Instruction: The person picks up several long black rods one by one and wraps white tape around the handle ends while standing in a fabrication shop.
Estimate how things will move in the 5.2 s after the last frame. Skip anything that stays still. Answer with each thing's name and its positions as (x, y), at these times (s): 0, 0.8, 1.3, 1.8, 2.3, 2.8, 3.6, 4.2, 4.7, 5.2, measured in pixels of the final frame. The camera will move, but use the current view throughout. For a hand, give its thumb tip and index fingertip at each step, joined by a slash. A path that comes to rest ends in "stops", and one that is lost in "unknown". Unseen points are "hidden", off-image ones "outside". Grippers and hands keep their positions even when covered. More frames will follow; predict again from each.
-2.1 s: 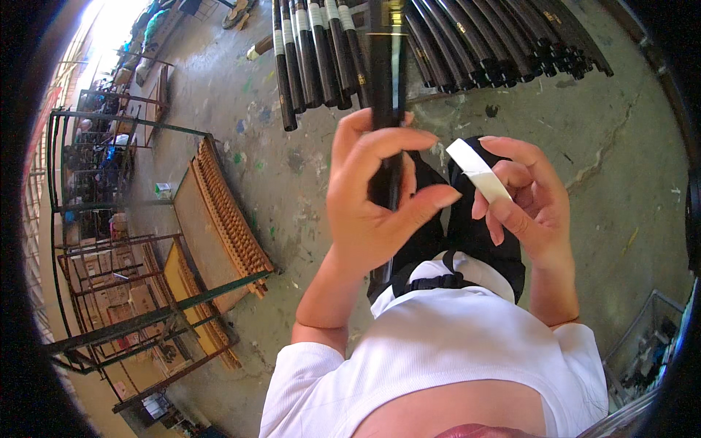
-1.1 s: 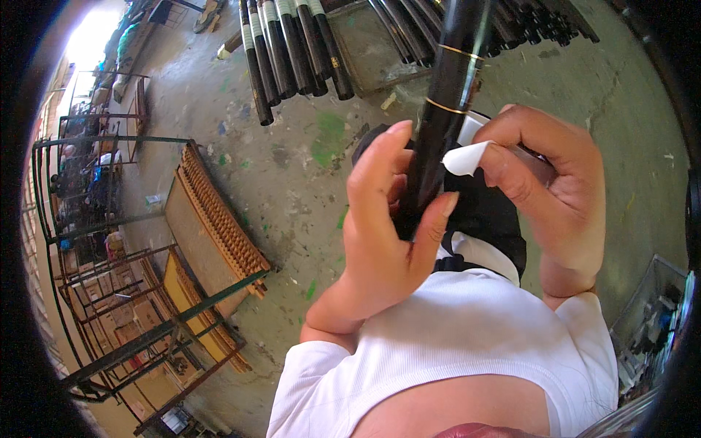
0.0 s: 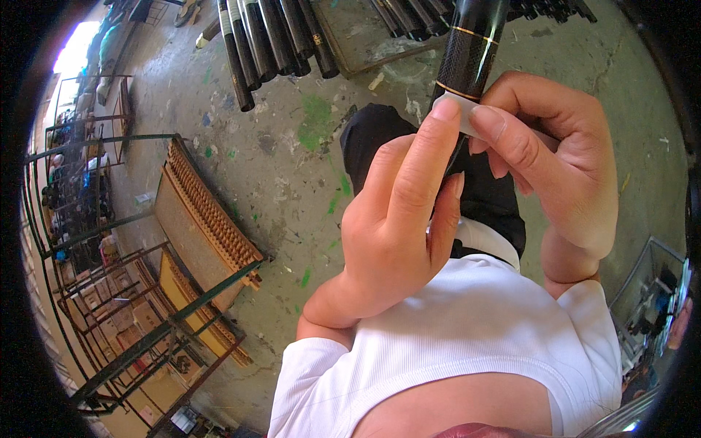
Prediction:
black rod with gold bands: (458, 104) (463, 109) (466, 111) (451, 116) (396, 108) (397, 106) (398, 110) (404, 113) (416, 114) (432, 120)
roll of white tape: (531, 140) (540, 145) (543, 148) (532, 149) (528, 159) (539, 172) (513, 139) (496, 142) (487, 137) (449, 136)
left hand: (456, 178)/(437, 109) (457, 184)/(440, 112) (462, 191)/(435, 113) (449, 193)/(407, 122) (420, 178)/(384, 156) (419, 176)/(384, 157) (394, 190)/(405, 146) (405, 190)/(403, 149) (401, 186)/(402, 141) (423, 198)/(415, 151)
right hand: (481, 118)/(483, 137) (486, 123)/(487, 143) (488, 129)/(489, 145) (477, 137)/(480, 141) (530, 140)/(546, 159) (548, 176)/(563, 187) (508, 126)/(527, 148) (490, 130)/(511, 150) (469, 125)/(493, 144) (445, 129)/(433, 122)

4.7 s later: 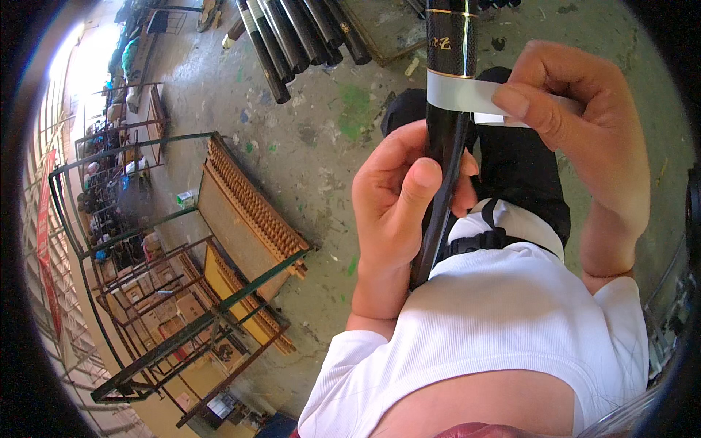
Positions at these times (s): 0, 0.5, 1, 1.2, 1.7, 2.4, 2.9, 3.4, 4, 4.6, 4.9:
black rod with gold bands: (450, 93) (467, 99) (459, 95) (472, 109) (455, 103) (480, 83) (496, 63) (497, 56) (497, 40) (497, 34) (495, 33)
roll of white tape: (524, 114) (486, 114) (469, 106) (456, 116) (470, 113) (489, 100) (508, 83) (499, 80) (502, 75) (511, 65) (509, 71)
left hand: (441, 167)/(439, 122) (464, 178)/(453, 132) (483, 201)/(440, 128) (435, 178)/(451, 143) (475, 192)/(429, 134) (502, 199)/(463, 155) (481, 199)/(450, 150) (475, 205)/(459, 151) (464, 193)/(462, 147) (487, 194)/(445, 149) (476, 185)/(454, 137)
right hand: (505, 101)/(531, 122) (480, 106)/(469, 101) (475, 106)/(454, 91) (482, 118)/(462, 102) (475, 129)/(456, 100) (491, 121)/(470, 89) (500, 106)/(480, 71) (511, 92)/(481, 76) (509, 87)/(483, 72) (506, 81)/(485, 66) (506, 79)/(484, 65)

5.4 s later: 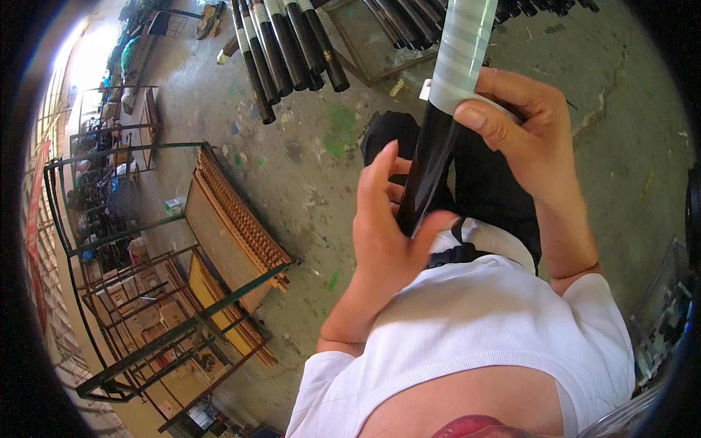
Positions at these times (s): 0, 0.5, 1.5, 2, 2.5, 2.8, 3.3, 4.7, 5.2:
black rod with gold bands: (460, 64) (475, 79) (467, 107) (422, 96) (408, 81) (417, 68) (254, 13) (262, 0) (262, 0)
roll of white tape: (469, 101) (462, 103) (453, 142) (476, 139) (457, 122) (424, 133) (478, 147) (487, 152) (482, 154)
left hand: (449, 208)/(404, 154) (444, 210)/(431, 160) (430, 204)/(440, 172) (432, 191)/(405, 165) (430, 185)/(402, 164) (364, 167)/(445, 163) (307, 71)/(285, 57) outside/(376, 10) (338, 25)/(336, 24)
right hand: (462, 112)/(448, 91) (452, 135)/(435, 110) (447, 177)/(433, 142) (464, 135)/(457, 138) (440, 124)/(412, 98) (436, 108)/(416, 121) (479, 123)/(469, 132) (485, 130)/(474, 136) (481, 133)/(468, 137)

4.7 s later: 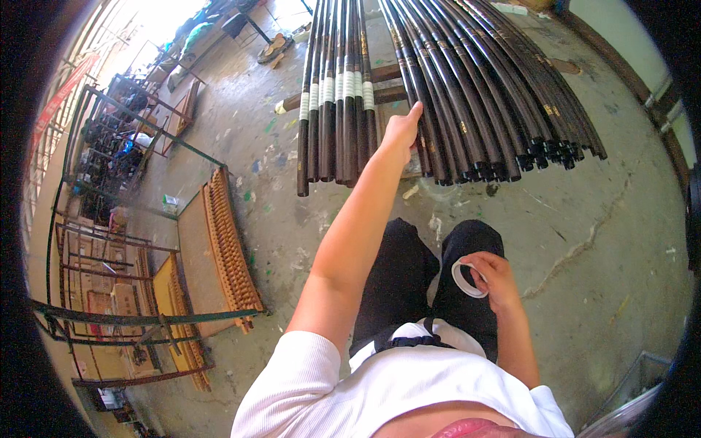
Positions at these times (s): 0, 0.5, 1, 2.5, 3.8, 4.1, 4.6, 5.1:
roll of white tape: (471, 277) (466, 278) (457, 267) (477, 284) (495, 302) (498, 303) (498, 301) (497, 311)
black rod with gold bands: (414, 82) (371, 119) (367, 252) (431, 266) (451, 276) (452, 277) (451, 278) (420, 267)
left hand: (418, 105)/(422, 124) (394, 148)/(391, 142) (403, 267)/(370, 209) (433, 303)/(417, 262) (442, 312)/(443, 270) (443, 314)/(442, 271) (443, 317)/(435, 269) (429, 304)/(400, 275)
right hand: (474, 258)/(464, 261) (470, 261)/(459, 261) (470, 287)/(467, 229) (447, 276)/(450, 281) (471, 284)/(474, 298) (471, 284)/(472, 297) (469, 287)/(472, 296) (497, 310)/(515, 318)

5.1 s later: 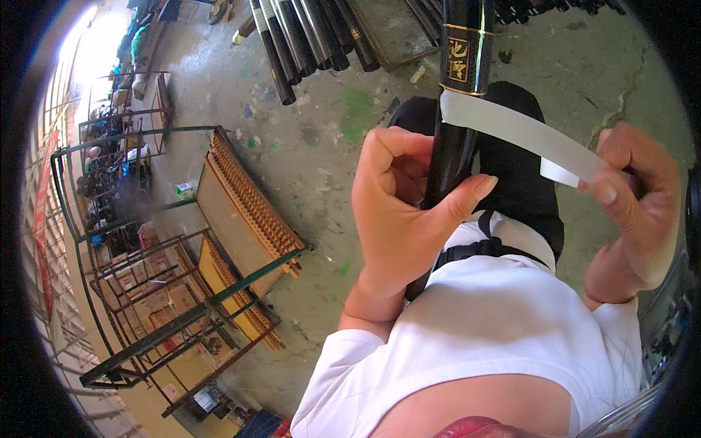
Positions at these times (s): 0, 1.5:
roll of white tape: (580, 175) (536, 136)
black rod with gold bands: (461, 109) (446, 111)
left hand: (485, 177)/(433, 143) (444, 185)/(437, 131)
right hand: (585, 171)/(601, 186) (512, 132)/(544, 147)

